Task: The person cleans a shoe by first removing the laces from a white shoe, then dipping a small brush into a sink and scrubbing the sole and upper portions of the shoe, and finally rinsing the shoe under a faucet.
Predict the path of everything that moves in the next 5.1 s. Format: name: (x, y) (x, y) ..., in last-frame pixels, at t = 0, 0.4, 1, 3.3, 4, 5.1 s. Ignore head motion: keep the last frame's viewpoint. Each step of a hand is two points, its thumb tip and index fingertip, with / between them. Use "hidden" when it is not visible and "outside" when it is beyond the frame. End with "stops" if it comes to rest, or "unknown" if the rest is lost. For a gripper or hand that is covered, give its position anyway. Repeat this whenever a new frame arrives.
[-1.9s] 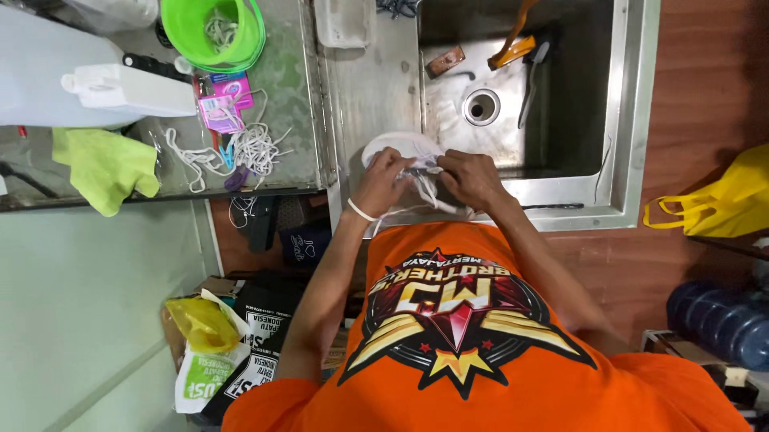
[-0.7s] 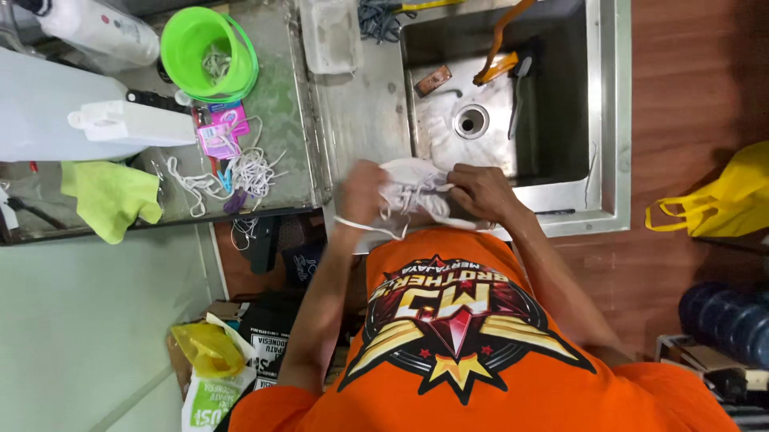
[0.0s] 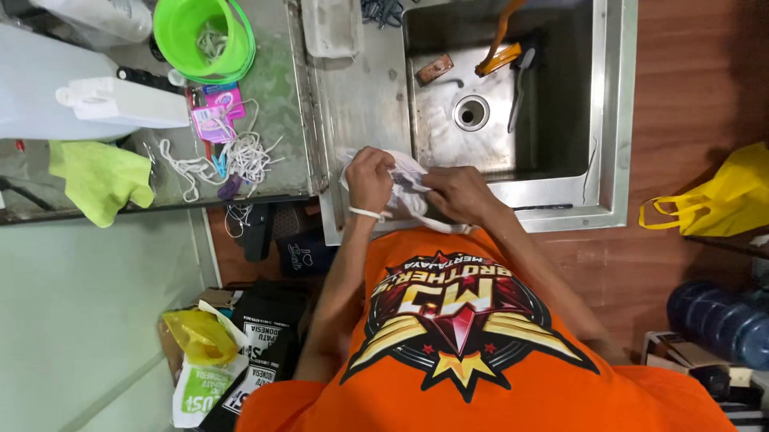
white sneaker with purple sole: (406, 186) (413, 188) (385, 165) (391, 168) stops
white shoelace: (390, 206) (304, 213) (375, 217) (366, 126) (423, 41) (417, 103)
left hand: (382, 160)/(393, 166) (285, 145)/(299, 148) (321, 315)/(315, 335) (344, 169)/(349, 163) (428, 64)/(434, 52) (414, 120)/(421, 77)
right hand: (430, 191)/(435, 192) (439, 182)/(437, 180) (403, 171)/(404, 161) (418, 152)/(417, 155) (410, 28)/(419, 35) (414, 105)/(417, 113)

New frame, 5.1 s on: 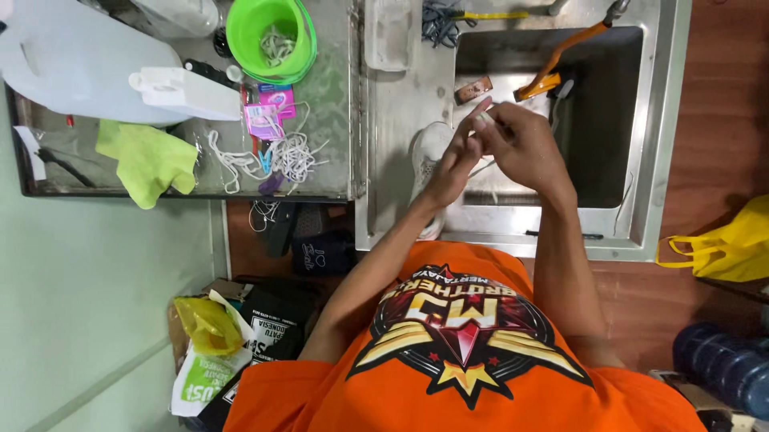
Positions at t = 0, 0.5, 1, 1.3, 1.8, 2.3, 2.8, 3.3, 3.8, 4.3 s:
white sneaker with purple sole: (429, 162) (429, 162) (432, 167) (423, 174) (422, 166) (419, 162) (430, 164) (442, 170) (449, 164) (452, 159)
white shoelace: (483, 122) (382, 81) (351, 90) stops
left hand: (477, 138)/(485, 97) (383, 58)/(386, 66) (428, 201)/(438, 165) (406, 148)/(404, 158) (408, 177)/(404, 168) (414, 186)/(403, 180) (426, 182)/(419, 175) (452, 176)/(421, 154) (461, 151)/(442, 150) (460, 157)/(441, 133)
right hand: (478, 124)/(478, 131) (447, 165)/(463, 168) (443, 204)/(448, 176) (444, 200)/(448, 174) (443, 187)/(446, 185) (432, 193)/(436, 187) (436, 192)/(442, 179) (442, 176)/(451, 186) (447, 177)/(449, 146) (456, 178)/(460, 142)

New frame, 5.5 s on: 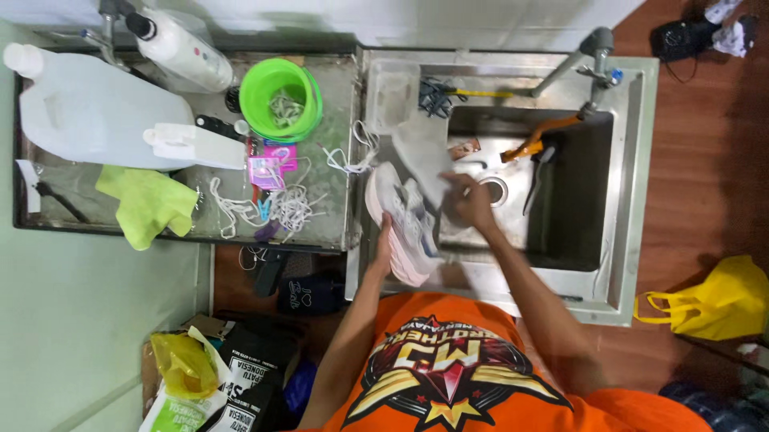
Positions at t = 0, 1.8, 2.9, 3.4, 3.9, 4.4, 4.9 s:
white sneaker with purple sole: (401, 223) (430, 217) (514, 208) (432, 220) (419, 208) stops
white insole: (427, 156) (432, 65) stops
small wooden scrub brush: (464, 149) (464, 149) (464, 149) (464, 149) (464, 149) (461, 168) (495, 153)
left hand: (390, 201)/(396, 209) (421, 198)/(416, 203) (528, 199)/(501, 195) (445, 208)/(416, 203) (436, 213)/(403, 211) (434, 213)/(411, 215) (432, 210)/(403, 210)
right hand: (444, 190)/(454, 196) (635, 232)/(641, 237) (535, 202)/(514, 221) unknown

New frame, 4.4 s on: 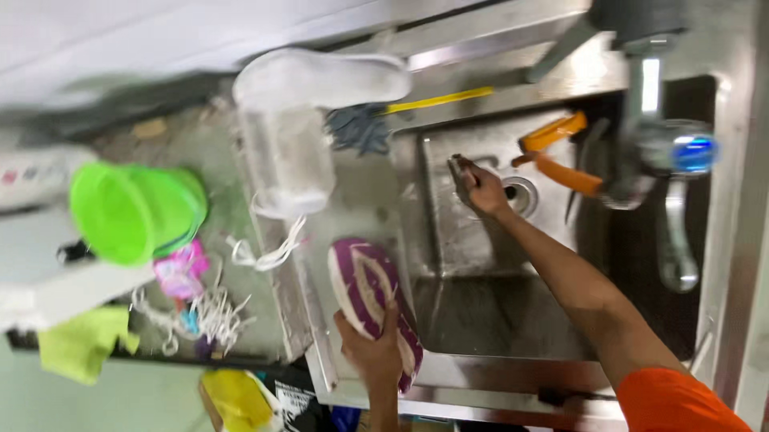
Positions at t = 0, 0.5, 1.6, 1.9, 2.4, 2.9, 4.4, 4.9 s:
white sneaker with purple sole: (376, 306) (370, 308) (392, 322) (378, 338) (378, 289) (363, 320) (401, 303) (397, 286)
small wooden scrub brush: (464, 172) (514, 140) (608, 361) (549, 251) (466, 182) (550, 312) (261, 137) (372, 393)
chrome faucet handle with blue cap: (681, 186) (681, 186) (681, 186) (639, 181) (648, 175) (660, 169) (704, 77) hidden
left hand: (394, 305)/(361, 309) (388, 304)/(350, 304) (359, 302)/(381, 299) (340, 304)/(358, 334) (326, 269)/(355, 258) (323, 287)/(350, 307) (352, 284)/(378, 300) (354, 280)/(368, 283)
right hand: (466, 172)/(460, 162) (523, 139)/(512, 130) (617, 333)/(614, 312) (547, 225)/(647, 126) (478, 137)/(523, 160) (590, 287)/(654, 209) (255, 145)/(250, 111) (377, 392)/(370, 364)

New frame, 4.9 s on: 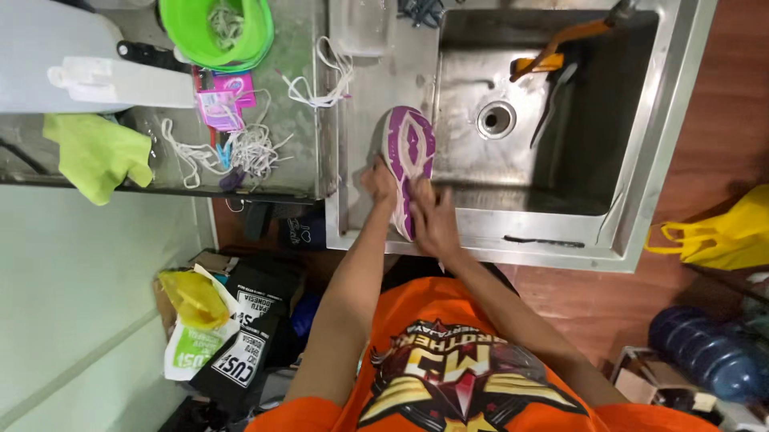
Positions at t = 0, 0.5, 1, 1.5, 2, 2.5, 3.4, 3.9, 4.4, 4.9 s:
small wooden scrub brush: (419, 192) (429, 200) (417, 157) (406, 128) (395, 90) (397, 135) (422, 158) (425, 190) (401, 122) (409, 135)
left hand: (374, 155)/(383, 162) (387, 146)/(391, 158) (384, 149)/(379, 157) (384, 163)/(375, 156) (369, 152)/(386, 158) (380, 152)/(378, 158) (365, 149)/(375, 160) (375, 151)/(377, 157) (370, 147)/(380, 161) (368, 150)/(380, 156)
right hand: (413, 206)/(409, 186) (419, 209)/(419, 196) (403, 164)/(403, 144) (398, 134)/(394, 116) (383, 90)/(382, 76) (383, 148)/(383, 136) (411, 166)/(415, 152) (414, 198)/(417, 185) (393, 127)/(391, 109) (396, 143)/(394, 126)

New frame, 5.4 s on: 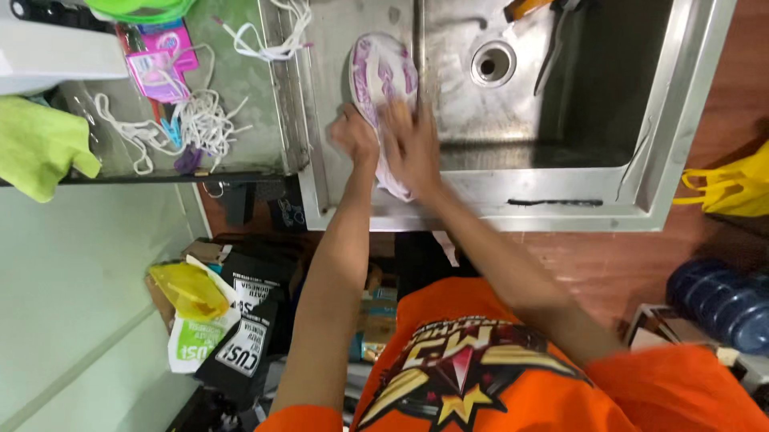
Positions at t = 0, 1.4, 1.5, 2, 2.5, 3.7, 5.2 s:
small wooden scrub brush: (398, 118) (390, 162) (396, 177) (409, 197) (428, 141) (393, 33) (372, 6)
right hand: (385, 124)/(374, 101) (383, 177)/(373, 151) (391, 193)/(377, 176) (397, 203)/(392, 193) (418, 144)/(417, 123) (382, 38)/(378, 14) (361, 7)/outside

